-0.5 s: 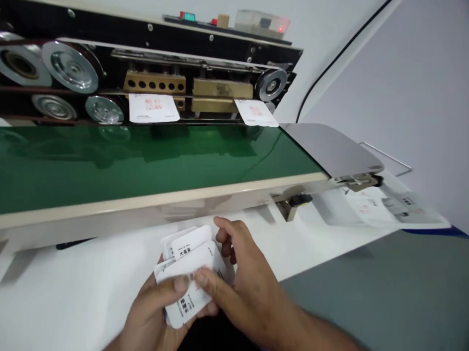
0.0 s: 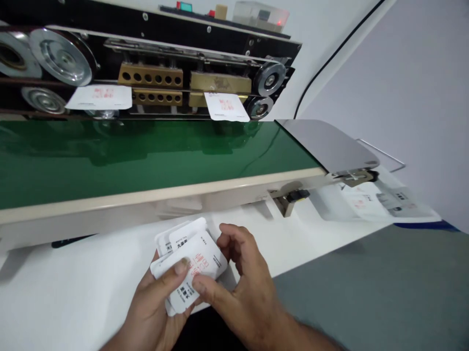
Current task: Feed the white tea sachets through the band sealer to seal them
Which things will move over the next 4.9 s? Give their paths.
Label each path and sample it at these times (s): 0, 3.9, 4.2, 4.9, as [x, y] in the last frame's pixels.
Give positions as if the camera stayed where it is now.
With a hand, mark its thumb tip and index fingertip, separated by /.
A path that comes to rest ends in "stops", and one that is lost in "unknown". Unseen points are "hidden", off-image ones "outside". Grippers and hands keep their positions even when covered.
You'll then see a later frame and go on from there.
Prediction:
small stack of white tea sachets: [188, 265] hidden [189, 262] [177, 261]
white tea sachet: hidden [292, 111] [270, 100] [232, 106]
white tea sachet: hidden hidden [202, 260] [217, 232]
right hand: [203, 272]/[219, 230] [297, 109]/[298, 107] [280, 108]/[305, 87] [219, 236]/[226, 230]

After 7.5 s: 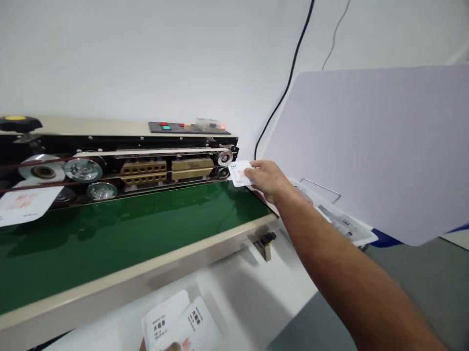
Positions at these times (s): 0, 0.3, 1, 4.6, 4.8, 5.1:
small stack of white tea sachets: hidden [168, 340] [156, 346] hidden [175, 336] [168, 336]
white tea sachet: [240, 174] [223, 175] [198, 183] hidden hidden hidden
white tea sachet: hidden [188, 334] [203, 287] hidden hidden hidden
white tea sachet: hidden hidden hidden [238, 171] [224, 174] [207, 189]
right hand: [243, 173]/[239, 171] [229, 173]/[237, 163] [204, 290]/[201, 276] [234, 171]/[238, 165] [225, 172]/[233, 163] [188, 310]/[203, 261]

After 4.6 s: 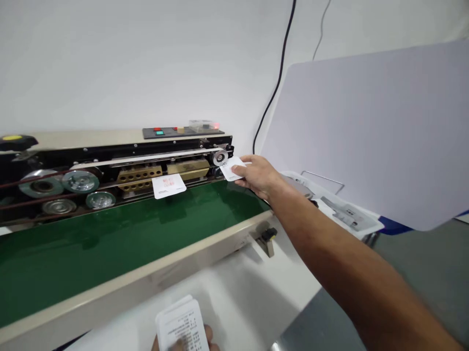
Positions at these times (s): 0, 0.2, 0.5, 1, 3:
small stack of white tea sachets: hidden [181, 336] [174, 336] [170, 335] [181, 341]
white tea sachet: [233, 169] [220, 173] [201, 190] [201, 190] hidden
white tea sachet: hidden hidden [177, 341] [216, 314] [77, 199]
right hand: [230, 169]/[233, 163] [221, 171]/[228, 161] [188, 310]/[201, 261] [216, 315]/[204, 296] [231, 170]/[229, 171]

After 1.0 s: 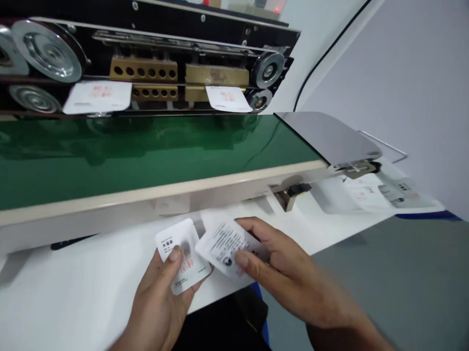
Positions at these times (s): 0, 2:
small stack of white tea sachets: [182, 253] [191, 259]
white tea sachet: [227, 248] [72, 103]
left hand: [180, 241]/[179, 227] [184, 247]/[185, 238]
right hand: [235, 254]/[223, 234] [286, 95]/[284, 97]

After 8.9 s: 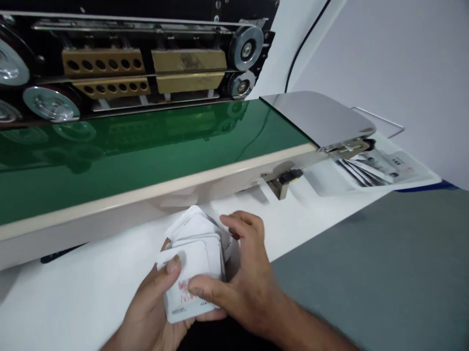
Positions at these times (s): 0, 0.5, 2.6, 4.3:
thick stack of white tea sachets: [193, 265] [191, 257] [193, 258] [193, 252]
white tea sachet: hidden [196, 269] [250, 69] [250, 69]
white tea sachet: hidden hidden [197, 279] [244, 77]
left hand: [184, 252]/[185, 228] [182, 243]/[184, 223] [187, 254]/[172, 235] [193, 247]/[181, 228]
right hand: [196, 282]/[221, 219] [211, 263]/[220, 229] [273, 89]/[290, 77] [251, 125]/[279, 96]

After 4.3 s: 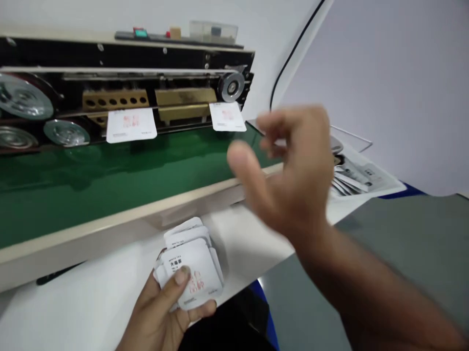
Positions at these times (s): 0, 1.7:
white tea sachet: [193, 275] [231, 104]
right hand: [235, 151]/[254, 131] [241, 140]/[260, 110]

